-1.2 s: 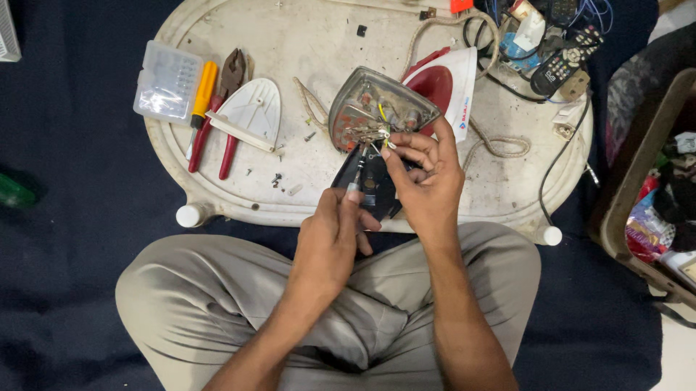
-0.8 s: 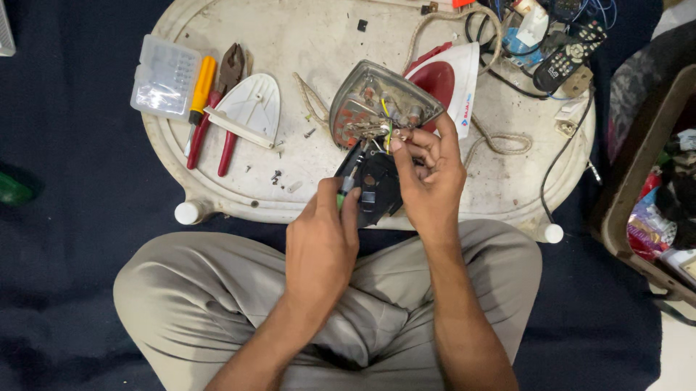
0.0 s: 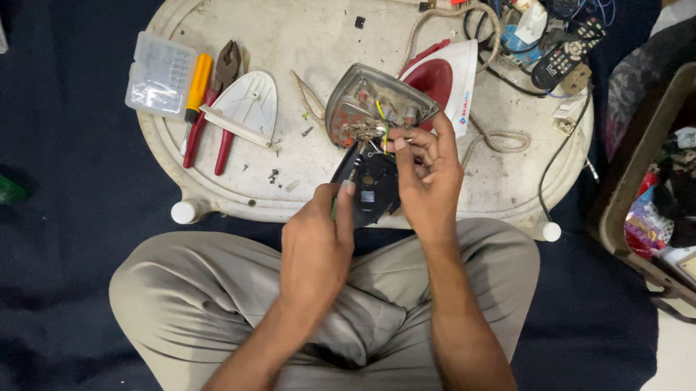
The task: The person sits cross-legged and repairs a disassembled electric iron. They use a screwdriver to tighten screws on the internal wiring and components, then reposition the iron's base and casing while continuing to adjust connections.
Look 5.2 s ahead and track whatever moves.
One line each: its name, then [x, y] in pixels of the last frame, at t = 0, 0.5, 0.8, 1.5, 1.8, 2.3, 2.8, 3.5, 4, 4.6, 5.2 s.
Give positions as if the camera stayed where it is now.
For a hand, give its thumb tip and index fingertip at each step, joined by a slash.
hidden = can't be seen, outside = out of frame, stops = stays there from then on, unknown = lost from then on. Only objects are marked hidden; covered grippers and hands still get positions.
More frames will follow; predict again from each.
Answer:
green-handled screwdriver: [347, 186] [353, 181] [354, 179] [347, 176] [350, 174] [349, 173] [356, 173] [345, 174] [343, 174] [348, 173] [342, 171]
left hand: [347, 189]/[339, 200] [360, 190]/[346, 173] [360, 189]/[346, 172] [354, 192]/[347, 162] [357, 185]/[347, 167] [357, 185]/[346, 163] [362, 184]/[346, 182] [356, 179]/[338, 170] [351, 196]/[346, 162] [351, 184]/[336, 183] [346, 184]/[333, 183]
right hand: [401, 143]/[434, 107] [387, 148]/[432, 105] [387, 148]/[431, 105] [383, 146]/[428, 103] [384, 144]/[428, 102] [380, 146]/[423, 107] [382, 143]/[420, 108] [378, 143]/[425, 105] [385, 151]/[437, 108] [382, 149]/[430, 106] [381, 148]/[428, 104]

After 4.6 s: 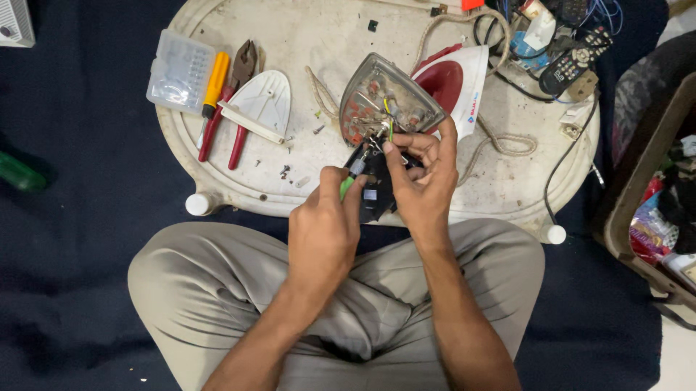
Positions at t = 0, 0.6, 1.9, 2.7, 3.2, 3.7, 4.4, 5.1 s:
green-handled screwdriver: [356, 171] [350, 169] [352, 166] [375, 172] [360, 167] [359, 165] [373, 175] [368, 172]
iron soleplate with wired black cover: [386, 105] [385, 103] [387, 101] [401, 102] [403, 107] stops
left hand: [359, 182]/[344, 180] [353, 181]/[340, 180] [352, 179]/[336, 187] [366, 183]/[371, 212] [363, 181]/[348, 161] [359, 178]/[342, 162] [367, 185]/[378, 200] [372, 184]/[356, 179]
right hand: [389, 148]/[436, 107] [388, 147]/[435, 105] [394, 143]/[443, 102] [406, 142]/[457, 97] [423, 133]/[451, 101] [443, 127]/[447, 106] [451, 126]/[445, 102] [451, 128]/[446, 104]

